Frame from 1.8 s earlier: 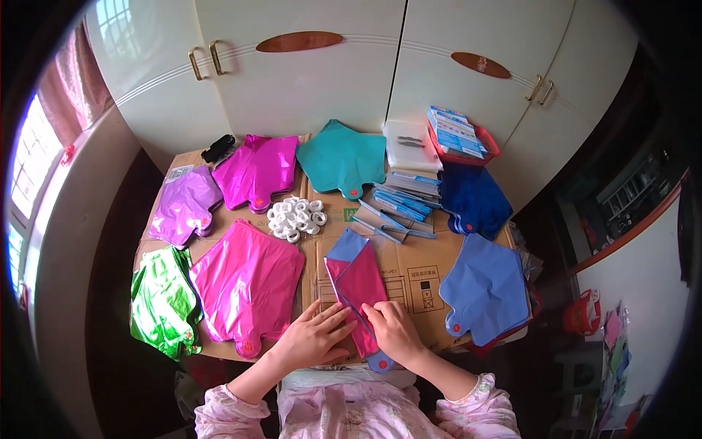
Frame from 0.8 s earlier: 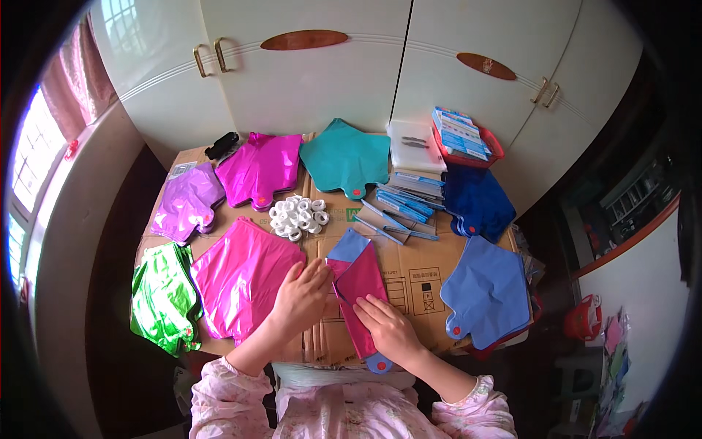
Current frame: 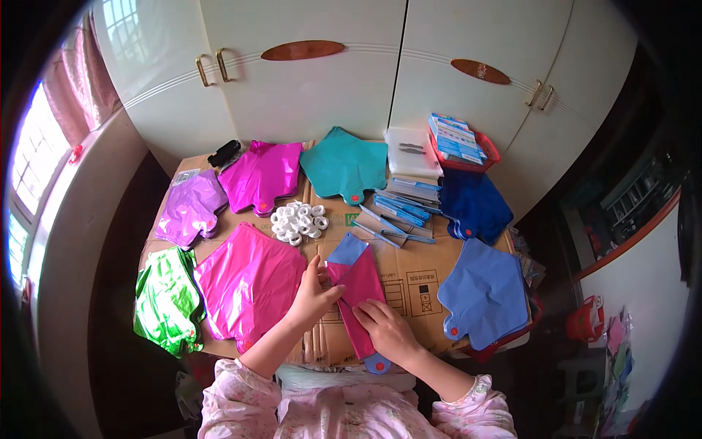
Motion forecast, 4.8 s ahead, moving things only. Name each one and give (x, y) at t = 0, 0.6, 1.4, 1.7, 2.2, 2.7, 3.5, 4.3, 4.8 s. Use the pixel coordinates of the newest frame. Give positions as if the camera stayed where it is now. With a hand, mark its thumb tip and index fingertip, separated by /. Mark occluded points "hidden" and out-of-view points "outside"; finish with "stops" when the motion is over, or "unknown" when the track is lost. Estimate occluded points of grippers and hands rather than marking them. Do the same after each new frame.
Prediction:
pink and blue foil balloon bundle: (358, 295) (359, 294) (357, 300) (359, 306) (361, 321) (361, 322) (378, 323) (377, 328) (378, 333)
left hand: (343, 287)/(317, 256) (346, 303)/(332, 295) (342, 307)/(332, 299) (342, 309)/(334, 305) (339, 314)/(337, 309) (338, 316)/(340, 310) (337, 323)/(350, 307) (335, 333)/(347, 312) (341, 336)/(348, 313)
right hand: (370, 326)/(359, 310) (368, 325)/(357, 311) (366, 320)/(369, 301) (368, 320)/(370, 300) (367, 321)/(373, 300) (369, 320)/(373, 301) (368, 338)/(374, 305) (397, 331)/(382, 308) (377, 305)/(363, 301)

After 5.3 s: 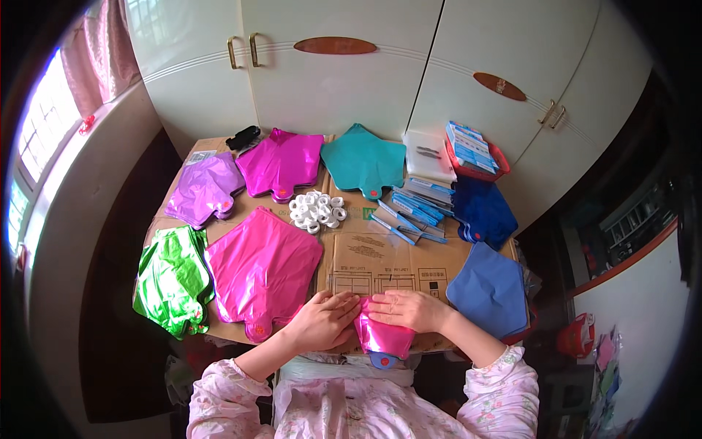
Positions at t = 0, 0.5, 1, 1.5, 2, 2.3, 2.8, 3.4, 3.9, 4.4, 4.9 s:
pink and blue foil balloon bundle: (384, 331) (381, 330) (384, 335) (372, 330) (357, 323) (354, 320) (350, 318) (352, 312) (358, 317) stops
left hand: (350, 330)/(359, 305) (358, 356)/(366, 325) (361, 360)/(376, 343) (343, 338)/(346, 334) (336, 326)/(331, 332) (329, 320)/(325, 326) (333, 318)/(342, 313) (333, 308)/(337, 301) (343, 316)/(348, 310) stops
right hand: (392, 319)/(371, 312) (391, 325)/(373, 320) (395, 337)/(374, 325) (393, 340)/(385, 328) (383, 321)/(384, 316) (375, 331)/(379, 324) (370, 329)/(373, 326) (377, 339)/(384, 342) (377, 320)/(374, 317) (382, 309)/(382, 283) (390, 309)/(382, 302)

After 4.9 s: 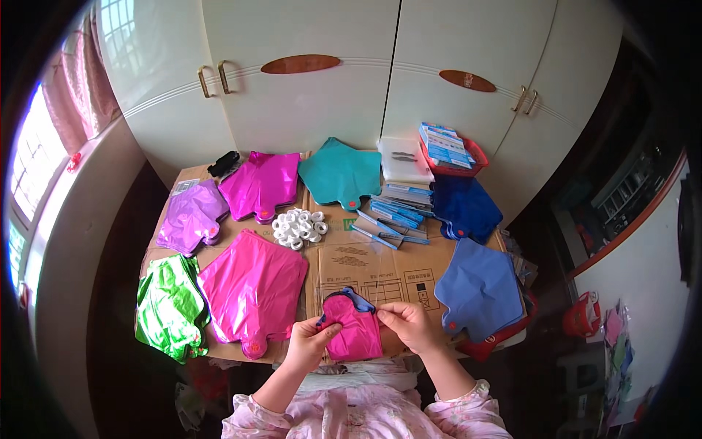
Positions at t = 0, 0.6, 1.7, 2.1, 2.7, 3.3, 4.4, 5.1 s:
pink and blue foil balloon bundle: (351, 327) (352, 324) (360, 317) (357, 307) (352, 296) (355, 304) stops
left hand: (338, 326)/(342, 321) (339, 322)/(343, 319) (335, 310)/(338, 308) (330, 302)/(338, 302) (335, 282)/(334, 280) (338, 294)/(320, 261) (342, 315)/(329, 305) (342, 303)/(337, 290)
right hand: (378, 315)/(370, 309) (370, 316)/(371, 310) (375, 302)/(373, 299) (374, 292)/(372, 289) (376, 325)/(361, 299) (386, 327)/(364, 320) (361, 334)/(358, 315) (359, 322)/(364, 299)

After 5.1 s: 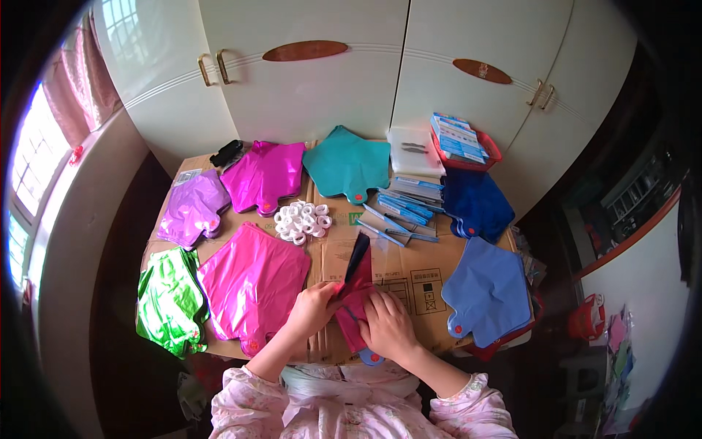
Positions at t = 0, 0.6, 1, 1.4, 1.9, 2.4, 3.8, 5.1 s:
pink and blue foil balloon bundle: (355, 303) (352, 295) (351, 294) (350, 292) (355, 305) (369, 318) (372, 331) (368, 355)
left hand: (344, 302)/(339, 289) (345, 302)/(328, 298) (345, 300)/(329, 297) (343, 299)/(329, 295) (340, 303)/(337, 295) (334, 311)/(343, 305) (343, 340)/(345, 308) (342, 359)/(355, 344)
right hand: (361, 322)/(367, 299) (363, 321)/(366, 296) (362, 323)/(358, 299) (357, 325)/(355, 299) (359, 326)/(367, 297) (358, 329)/(360, 304) (376, 302)/(359, 294) (381, 359)/(361, 340)

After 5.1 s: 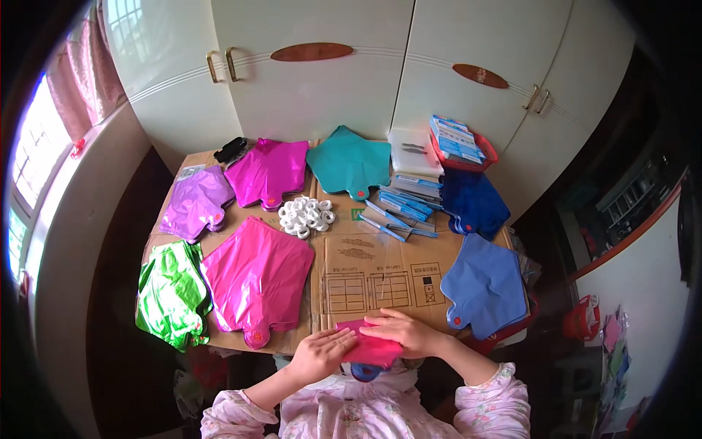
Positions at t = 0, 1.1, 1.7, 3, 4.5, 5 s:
pink and blue foil balloon bundle: (370, 346) (359, 321) (363, 323) (362, 317) (365, 326) (365, 326)
left hand: (344, 350)/(357, 335) (340, 321)/(329, 336) (342, 321)/(334, 331) (335, 311)/(336, 309) (338, 332)/(340, 326) (333, 335)/(344, 314)
right hand: (382, 350)/(363, 331) (374, 312)/(379, 311) (380, 309)/(382, 311) (379, 307)/(383, 299) (377, 317)/(372, 303) (382, 321)/(374, 306)

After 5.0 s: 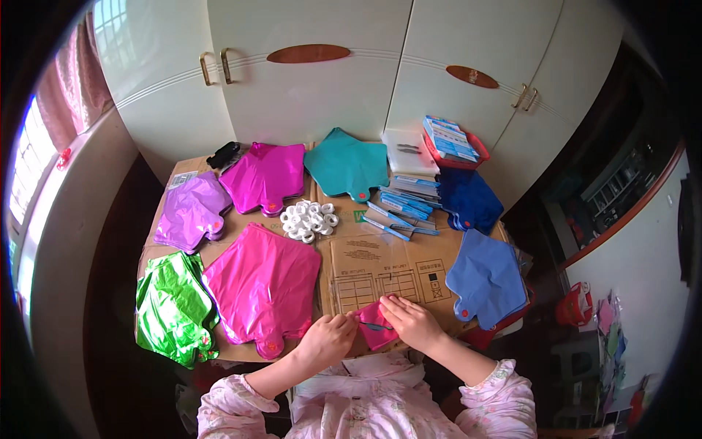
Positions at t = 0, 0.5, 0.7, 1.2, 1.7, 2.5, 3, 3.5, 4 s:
left hand: (346, 338)/(355, 316) (368, 360)/(363, 323) (364, 358)/(367, 320) (360, 360)/(368, 324) (368, 258)/(373, 249) (376, 228)/(375, 226) (377, 230)/(376, 230) (374, 224)/(377, 226) (382, 217)/(381, 214)
right hand: (392, 320)/(383, 306) (390, 334)/(387, 309) (391, 332)/(384, 309) (388, 335)/(383, 314) (379, 360)/(375, 324) (380, 363)/(374, 328) (379, 364)/(374, 328) (380, 365)/(373, 328) (381, 360)/(373, 330)

